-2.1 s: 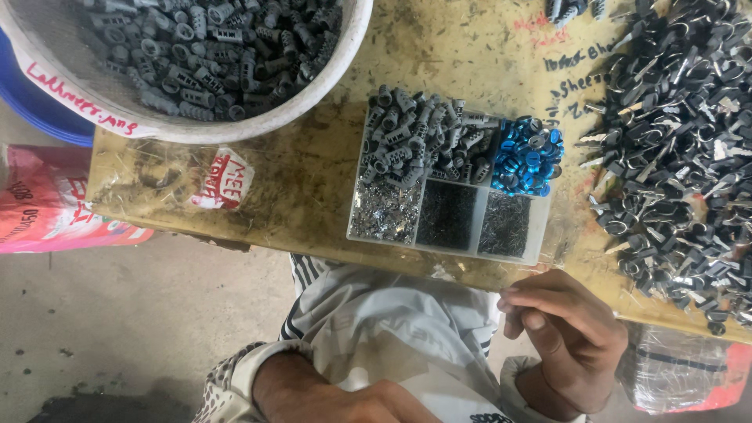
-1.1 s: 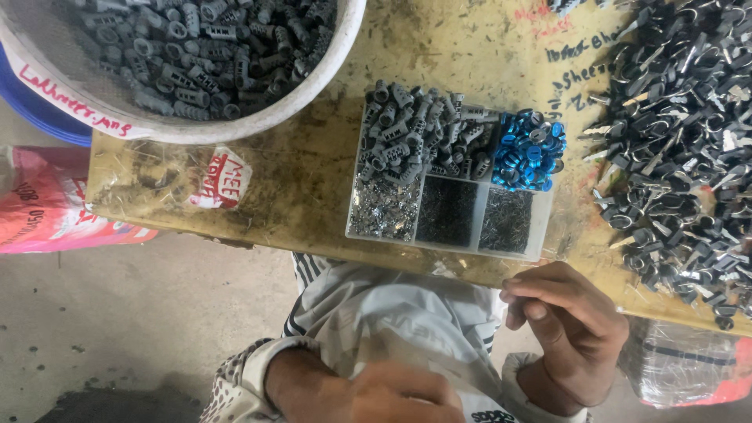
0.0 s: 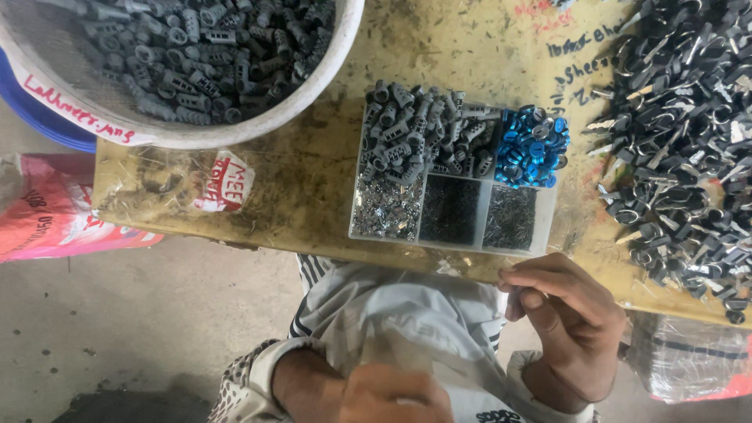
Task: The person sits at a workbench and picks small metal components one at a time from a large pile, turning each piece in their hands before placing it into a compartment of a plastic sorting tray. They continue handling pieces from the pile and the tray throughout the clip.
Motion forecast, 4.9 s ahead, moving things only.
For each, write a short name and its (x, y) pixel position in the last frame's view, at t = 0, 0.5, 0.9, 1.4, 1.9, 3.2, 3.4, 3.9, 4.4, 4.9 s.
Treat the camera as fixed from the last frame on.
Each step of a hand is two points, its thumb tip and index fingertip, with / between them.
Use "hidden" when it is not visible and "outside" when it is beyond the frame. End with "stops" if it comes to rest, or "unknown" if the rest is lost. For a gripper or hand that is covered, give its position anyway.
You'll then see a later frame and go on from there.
left hand: (433, 418)/(442, 412) (444, 247)/(479, 231) (422, 287)/(441, 289) (320, 219)/(317, 208) (333, 290)/(322, 290) (387, 238)/(382, 229) (385, 229)/(383, 217) (381, 225)/(384, 211) (438, 255)/(446, 240) (433, 266)/(437, 257)
right hand: (528, 294)/(514, 277) (520, 289)/(507, 271) (515, 285)/(502, 262) (501, 256)/(491, 229) (458, 225)/(459, 214) (475, 228)/(474, 226) (469, 225)/(469, 225) (466, 222)/(466, 224) (463, 245)/(441, 242) (456, 255)/(452, 241)

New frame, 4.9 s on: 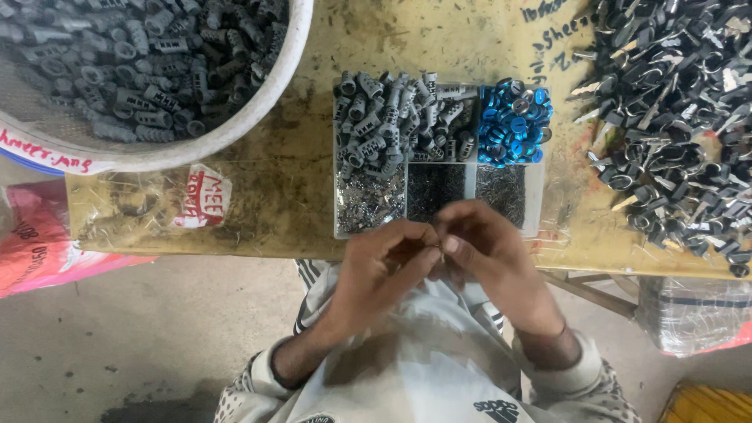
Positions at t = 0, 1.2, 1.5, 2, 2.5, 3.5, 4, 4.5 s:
left hand: (429, 254)/(432, 244) (433, 244)/(436, 236) (435, 251)/(442, 243) (437, 253)/(439, 244) (429, 275)/(435, 267) (433, 252)/(431, 250) (427, 257)/(424, 253) (425, 249)/(423, 251)
right hand: (450, 240)/(445, 227) (498, 229)/(494, 220) (454, 258)/(457, 248) (458, 252)/(470, 239) (449, 278)/(449, 264) (456, 245)/(449, 224) (469, 254)/(442, 241) (458, 255)/(449, 236)

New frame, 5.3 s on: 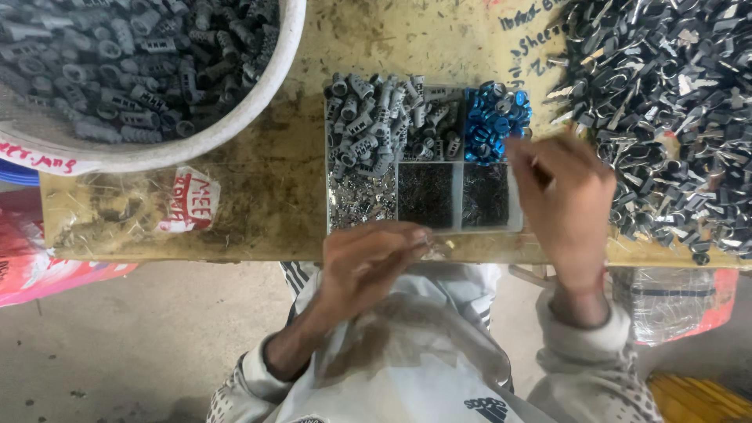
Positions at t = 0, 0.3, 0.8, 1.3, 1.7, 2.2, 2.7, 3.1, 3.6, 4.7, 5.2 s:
grey lock cylinder: (423, 244) (425, 226) (422, 231) (419, 236) (423, 236) (442, 255) (492, 217) (527, 189) stops
shiny blue cap: hidden (513, 137) (439, 236) (428, 237) (432, 236) (447, 256) (492, 209) (524, 176) stops
black-headed keys on a ring: hidden hidden hidden hidden (640, 131) (454, 248) (471, 248) (504, 231) (542, 210) stops
left hand: (419, 250)/(419, 243) (424, 236)/(424, 232) (419, 271)/(428, 249) (420, 249)/(422, 228) (421, 249)/(426, 227) (422, 268)/(432, 245) (429, 279)/(436, 245) (345, 235)/(343, 229) (353, 227)/(354, 213) (419, 236)/(421, 217) (418, 238)/(420, 222)
right hand: (498, 164)/(501, 157) (507, 152)/(518, 141) (447, 250)/(451, 229) (546, 172)/(538, 157) (652, 127)/(649, 132) (466, 267)/(453, 230) (501, 260)/(516, 211) (497, 213)/(492, 200) (421, 223)/(416, 199) (445, 225)/(423, 217) (441, 227)/(433, 225)

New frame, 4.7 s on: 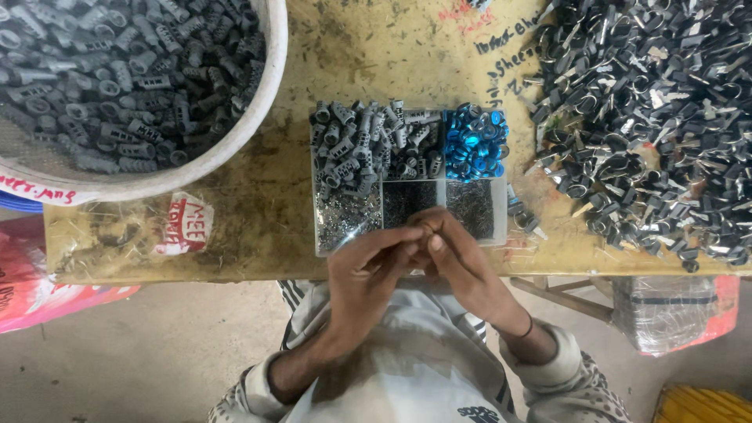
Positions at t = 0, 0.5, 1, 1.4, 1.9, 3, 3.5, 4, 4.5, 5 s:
grey lock cylinder: hidden hidden hidden (407, 241) (403, 246) hidden (416, 263) (395, 259) stops
left hand: (410, 251)/(410, 232) (408, 253)/(410, 238) (407, 259)/(411, 250) (404, 241)/(409, 235) (402, 244)/(405, 238) (410, 274)/(412, 267) (410, 267)/(415, 260) (391, 255)/(393, 253) stops
right hand: (435, 240)/(413, 233) (430, 242)/(423, 240) (428, 246)/(424, 231) (476, 226)/(477, 209) (475, 215)/(473, 207) (421, 282)/(419, 268) (431, 277)/(429, 256) (341, 403)/(325, 381) (333, 331)/(334, 314) (340, 324)/(349, 312)

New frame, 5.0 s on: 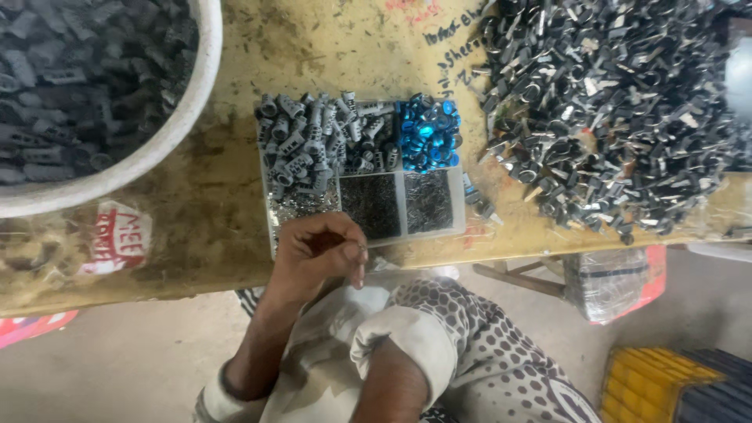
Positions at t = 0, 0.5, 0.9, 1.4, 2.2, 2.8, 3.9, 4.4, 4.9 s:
grey lock cylinder: (362, 253) (357, 245) (357, 240) (369, 246) (375, 252) (381, 252) (372, 249) (386, 247) (387, 241)
left hand: (356, 249)/(359, 248) (350, 244)/(353, 239) (349, 238)/(353, 238) (364, 249)/(369, 247) (368, 252)/(374, 250) (372, 251)/(377, 249) (374, 262)/(369, 265) (384, 255)/(389, 245) (380, 251)/(384, 243)
right hand: (307, 330)/(315, 316) (324, 342)/(336, 333) outside/(355, 415) outside (460, 222)/(450, 213) (398, 169)/(374, 162) (409, 259)/(387, 247) (402, 259)/(397, 244) (456, 201)/(459, 173)

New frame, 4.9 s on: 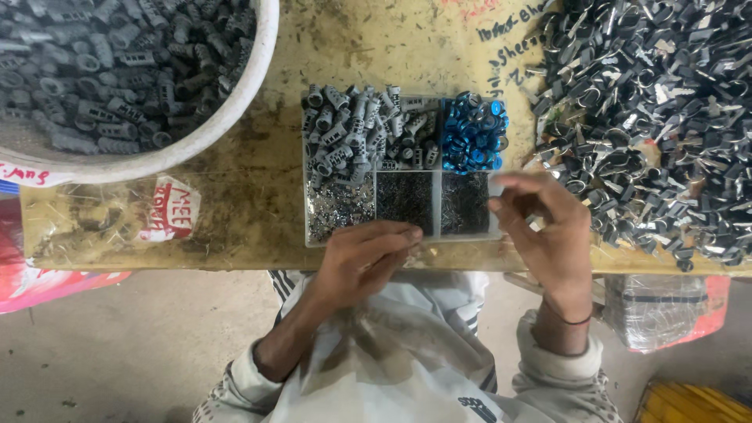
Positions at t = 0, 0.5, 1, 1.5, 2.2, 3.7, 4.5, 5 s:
grey lock cylinder: (512, 200) (512, 200) (512, 200) (512, 200) (512, 200) (549, 220) hidden hidden
black-headed keys on a ring: (524, 216) (524, 216) (524, 216) (524, 216) (524, 216) (528, 223) (428, 241) hidden
grey lock cylinder: (417, 239) (418, 233) (425, 236) (432, 246) hidden (422, 258) (422, 261) hidden
shiny blue cap: hidden hidden (455, 230) (438, 239) hidden (432, 257) (425, 256) hidden
left hand: (409, 248)/(414, 240) (403, 245)/(409, 239) (407, 257)/(420, 244) (408, 275)/(422, 257) (415, 271)/(426, 240) (428, 265)/(431, 245) (420, 272)/(419, 250) (404, 297)/(414, 295)
right hand: (493, 205)/(500, 177) (454, 174)/(458, 165) (460, 242)/(459, 216) (458, 257)/(442, 237) (435, 267)/(431, 242) (531, 222)/(542, 213) (416, 291)/(445, 241) (532, 132)/(596, 88)

